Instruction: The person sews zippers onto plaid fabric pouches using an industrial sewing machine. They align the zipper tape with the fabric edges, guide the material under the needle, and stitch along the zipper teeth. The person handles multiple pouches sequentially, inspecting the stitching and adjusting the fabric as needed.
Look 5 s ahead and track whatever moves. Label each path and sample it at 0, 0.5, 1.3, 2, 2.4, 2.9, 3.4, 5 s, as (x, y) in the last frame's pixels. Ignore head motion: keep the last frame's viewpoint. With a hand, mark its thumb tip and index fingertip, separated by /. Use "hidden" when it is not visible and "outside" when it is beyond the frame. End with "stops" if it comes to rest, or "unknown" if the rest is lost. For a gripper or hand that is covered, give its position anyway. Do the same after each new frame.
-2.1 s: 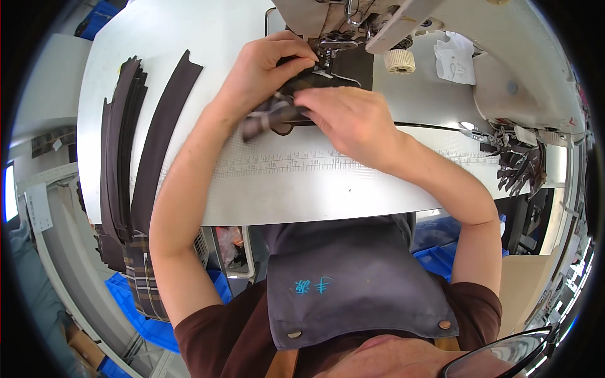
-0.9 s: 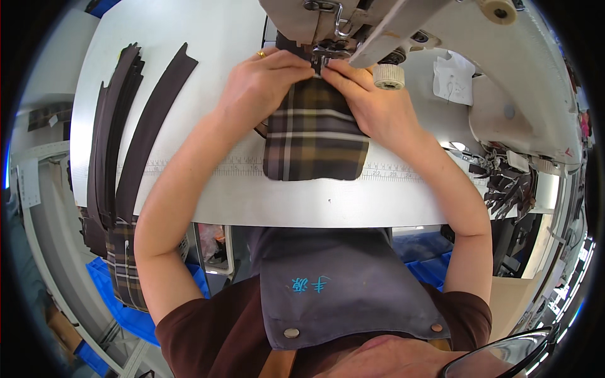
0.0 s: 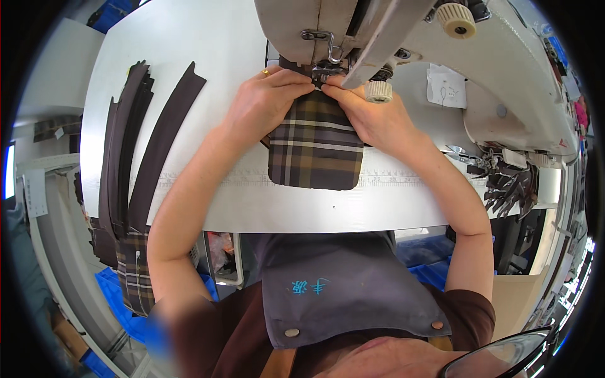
plaid pouch panel with brown facing and sewn zipper: (315, 128) (323, 124) (260, 150) (251, 138) (271, 122) (137, 325) (168, 327) hidden
plaid fabric panel with open slot: (135, 272) (135, 272) (135, 272) (135, 272) (135, 272) (135, 272) (139, 298) (282, 147)
metal thread snips: (459, 155) (459, 155) (377, 162) (341, 114) (471, 175) stops
left hand: (293, 93)/(308, 88) (283, 89)/(292, 82) (264, 213)/(264, 212) (260, 217)/(268, 205) (241, 112)/(242, 120) (122, 327)/(116, 318) (153, 216)/(143, 210) unknown
right hand: (346, 104)/(331, 90) (422, 166)/(423, 148) (381, 175)/(383, 155) (342, 125)/(354, 117) (311, 213)/(289, 189) (337, 183)/(319, 161) (344, 168)/(327, 147) (300, 190)/(284, 176)

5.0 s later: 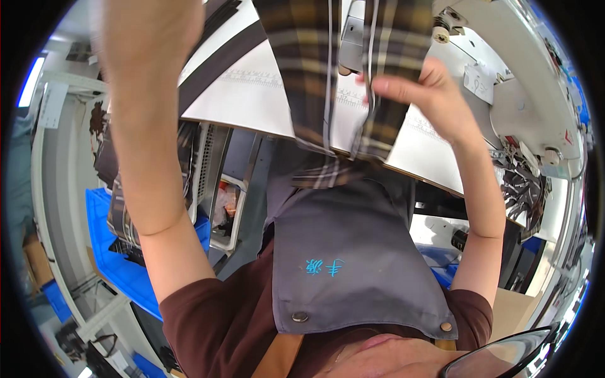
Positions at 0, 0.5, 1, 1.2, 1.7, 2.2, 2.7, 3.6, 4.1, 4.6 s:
plaid fabric panel with open slot: (345, 80) (332, 76) (347, 76) (364, 73) (374, 85) (379, 82) (378, 83) (377, 96) (358, 88) (376, 85)
right hand: (373, 89)/(359, 79) (377, 114)/(367, 88) (381, 75)/(376, 62) (401, 81)/(397, 66) (394, 62)/(396, 60) (404, 63)/(403, 54) (431, 62)/(432, 60) (431, 77)/(434, 75) (532, 184)/(535, 174) (495, 182)/(496, 167)

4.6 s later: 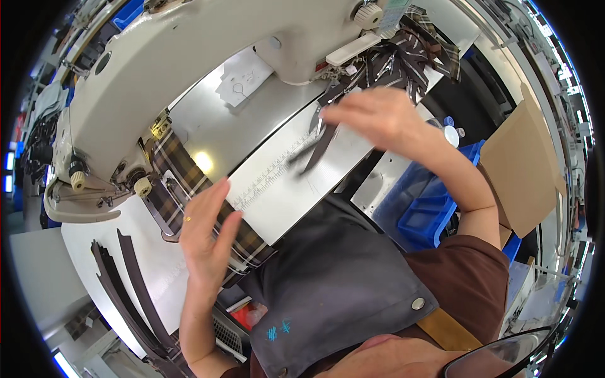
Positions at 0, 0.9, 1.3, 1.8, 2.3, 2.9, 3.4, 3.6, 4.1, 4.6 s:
plaid fabric panel with open slot: (194, 198) (194, 198) (194, 198) (194, 198) (204, 208) stops
brown zipper with metal teeth: (320, 144) (243, 232) (229, 237) (217, 215) (216, 217) (217, 216) (219, 214) (218, 211) (219, 211) (216, 215)
dark brown fabric strip: (140, 288) (140, 288) (140, 288) (140, 288) (140, 288) (140, 288) (140, 288) (140, 288) (205, 298) (189, 285)
left hand: (239, 213)/(222, 182) (258, 273)/(272, 257) (256, 285)/(266, 267) (182, 211)/(180, 200) (179, 200)/(173, 189) (181, 204)/(178, 187) (181, 204)/(179, 187) (174, 202)/(171, 188) (207, 310)/(193, 289) (173, 277)/(166, 255)
right hand: (354, 125)/(334, 118) (240, 230)/(226, 222) (218, 198)/(190, 201) (201, 174)/(187, 177) (197, 185)/(186, 185) (199, 184)/(185, 183) (202, 179)/(186, 180) (201, 183)/(187, 178) (197, 186)/(184, 180) (197, 190)/(185, 182)

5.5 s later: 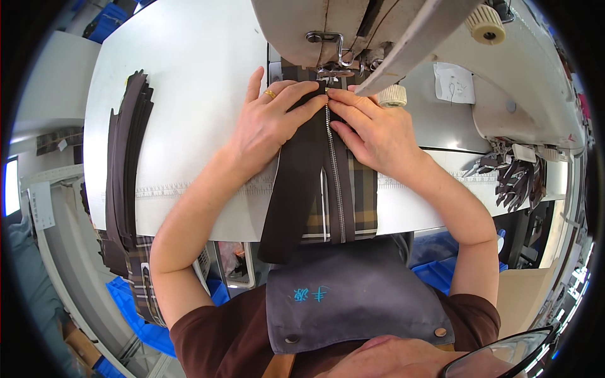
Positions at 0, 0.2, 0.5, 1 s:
right hand: (339, 122)/(333, 104) (338, 123)/(333, 105) (338, 123)/(334, 106) (334, 126)/(332, 87)

